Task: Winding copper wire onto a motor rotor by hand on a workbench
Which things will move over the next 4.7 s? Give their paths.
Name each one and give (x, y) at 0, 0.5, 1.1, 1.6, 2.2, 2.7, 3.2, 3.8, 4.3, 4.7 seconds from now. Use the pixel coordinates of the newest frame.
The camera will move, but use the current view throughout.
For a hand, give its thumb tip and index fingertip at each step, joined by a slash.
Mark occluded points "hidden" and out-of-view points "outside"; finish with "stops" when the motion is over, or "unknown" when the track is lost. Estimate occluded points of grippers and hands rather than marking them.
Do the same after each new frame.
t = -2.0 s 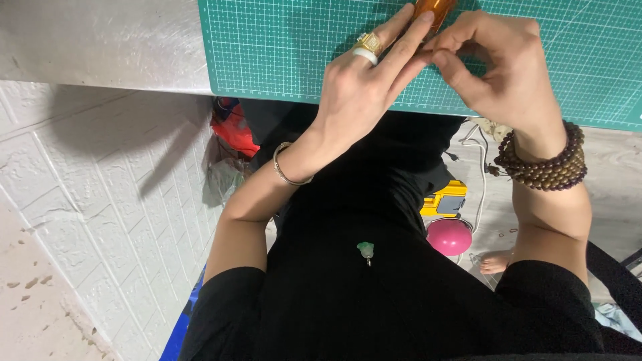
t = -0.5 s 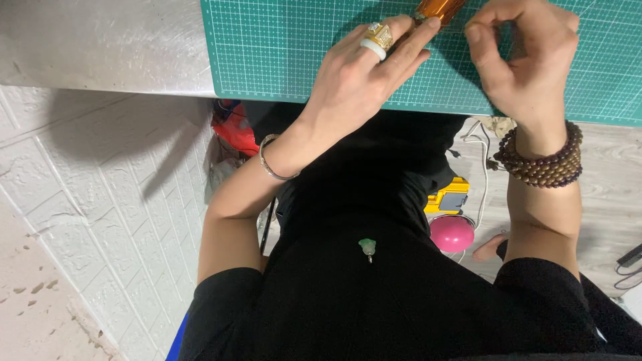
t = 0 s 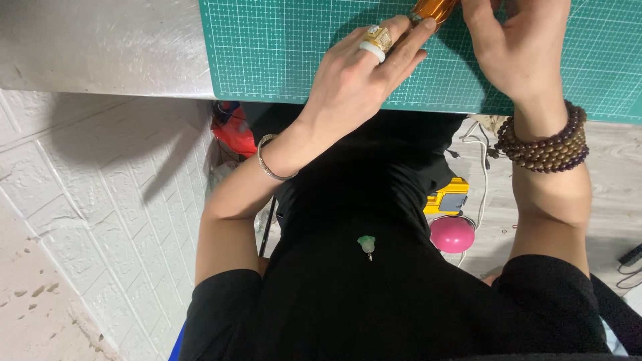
copper-wound motor rotor: (433, 8) (434, 7) (442, 5) (446, 9) (439, 6) outside (461, 2) outside (465, 10) (461, 14)
left hand: (422, 51)/(428, 24) (422, 52)/(430, 23) (420, 45)/(434, 10) (419, 43)/(425, 25) (417, 58)/(427, 22) (423, 44)/(441, 24) (449, 31)/(444, 24) (459, 16)/outside (465, 20)/outside (450, 34)/outside

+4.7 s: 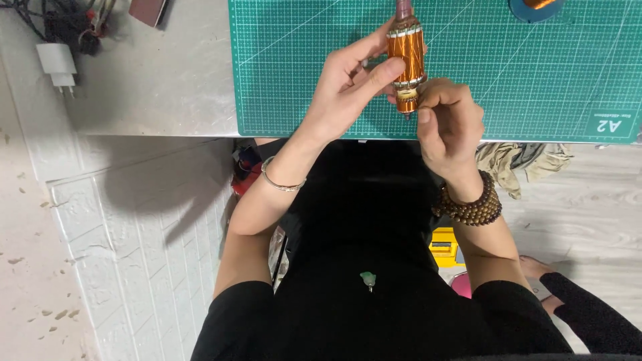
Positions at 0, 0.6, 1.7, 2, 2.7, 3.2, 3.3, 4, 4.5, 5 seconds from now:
copper-wound motor rotor: (406, 55) (408, 67) (404, 65) (403, 64) (403, 70) (399, 72) (397, 72) (403, 83) (407, 86) (407, 88)
left hand: (400, 66)/(405, 15) (404, 81)/(405, 25) (406, 89)/(390, 27) (405, 86)/(392, 29) (391, 76)/(409, 47) (405, 90)/(408, 52) (403, 90)/(408, 52) (407, 100)/(411, 50) (411, 106)/(418, 64) (410, 107)/(420, 74)
right hand: (426, 109)/(427, 108) (432, 116)/(431, 115) (437, 127)/(437, 123) (449, 122)/(447, 121) (429, 117)/(430, 115) (423, 121)/(423, 119) (422, 123)/(424, 120) (412, 120)/(421, 109) (415, 107)/(422, 105) (417, 105)/(421, 107)

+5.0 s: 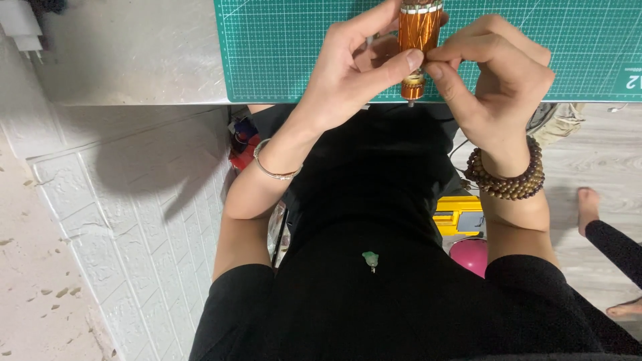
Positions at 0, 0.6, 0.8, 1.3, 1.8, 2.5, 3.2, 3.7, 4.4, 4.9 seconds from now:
copper-wound motor rotor: (419, 32) (422, 30) (422, 22) (414, 19) (414, 8) (418, 23) (420, 24) (419, 22) (412, 29) (420, 38)
left hand: (423, 56)/(436, 14) (426, 53)/outside (425, 49)/outside (419, 45)/outside (422, 46)/outside (415, 35)/outside (410, 36)/outside (424, 50)/outside (414, 55)/outside (419, 66)/outside
right hand: (430, 55)/(434, 57) (424, 55)/(435, 55) (433, 55)/(442, 65) (418, 64)/(421, 63) (416, 61)/(410, 64) (431, 74)/(427, 72) (441, 69)/(435, 69) (438, 68)/(434, 68) (431, 76)/(429, 72) (446, 50)/(449, 57)

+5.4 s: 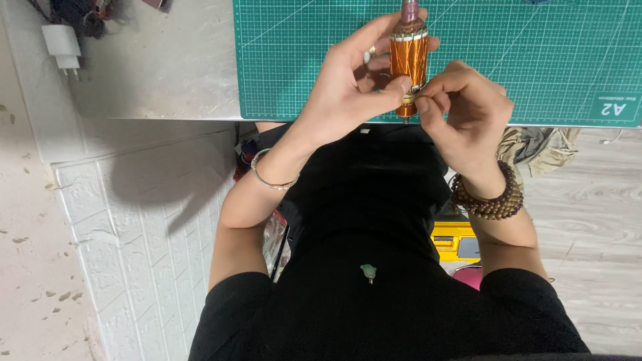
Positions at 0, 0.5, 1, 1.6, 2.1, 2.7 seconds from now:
left hand: (413, 84)/(423, 15) (414, 89)/(424, 13) (417, 91)/(420, 17) (413, 86)/(415, 20) (413, 91)/(419, 23) (411, 70)/(430, 36)
right hand: (420, 93)/(425, 98) (428, 90)/(436, 90) (420, 90)/(439, 65) (410, 109)/(417, 106) (423, 117)/(441, 97) (422, 64)/(420, 64)

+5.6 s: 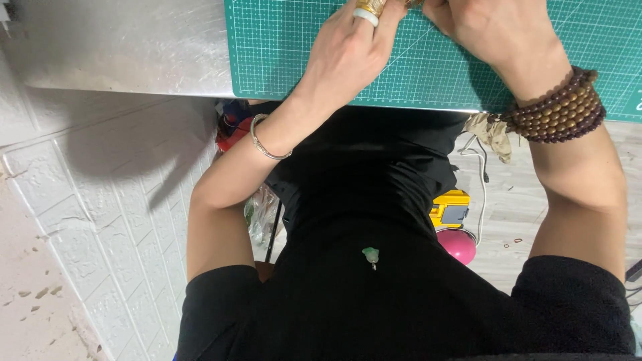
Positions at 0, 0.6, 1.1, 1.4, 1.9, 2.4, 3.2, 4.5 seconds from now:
copper-wound motor rotor: (416, 2) (417, 0) outside outside outside outside outside outside
left hand: (398, 8)/outside (386, 12)/outside (386, 8)/(399, 9) (404, 10)/(405, 7) (399, 10)/(399, 2) (399, 11)/(398, 3) (400, 8)/(399, 0) (393, 17)/(400, 9)

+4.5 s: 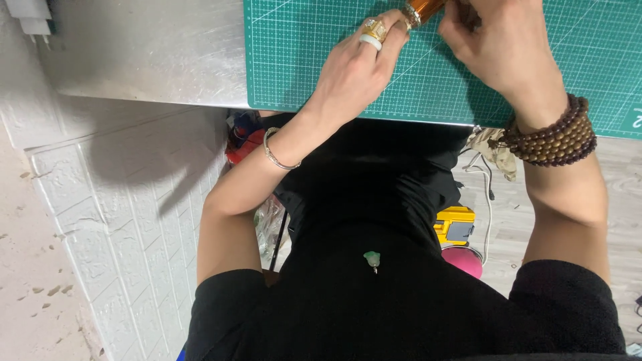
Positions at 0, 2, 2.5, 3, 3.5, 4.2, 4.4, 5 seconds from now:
copper-wound motor rotor: (426, 7) outside outside outside outside outside stops
left hand: (397, 37)/(403, 29) (372, 37)/(419, 2) (375, 37)/(421, 1) (378, 35)/(421, 0) (377, 36)/(424, 2) (377, 40)/(426, 3) (378, 39)/(425, 4) (388, 36)/outside

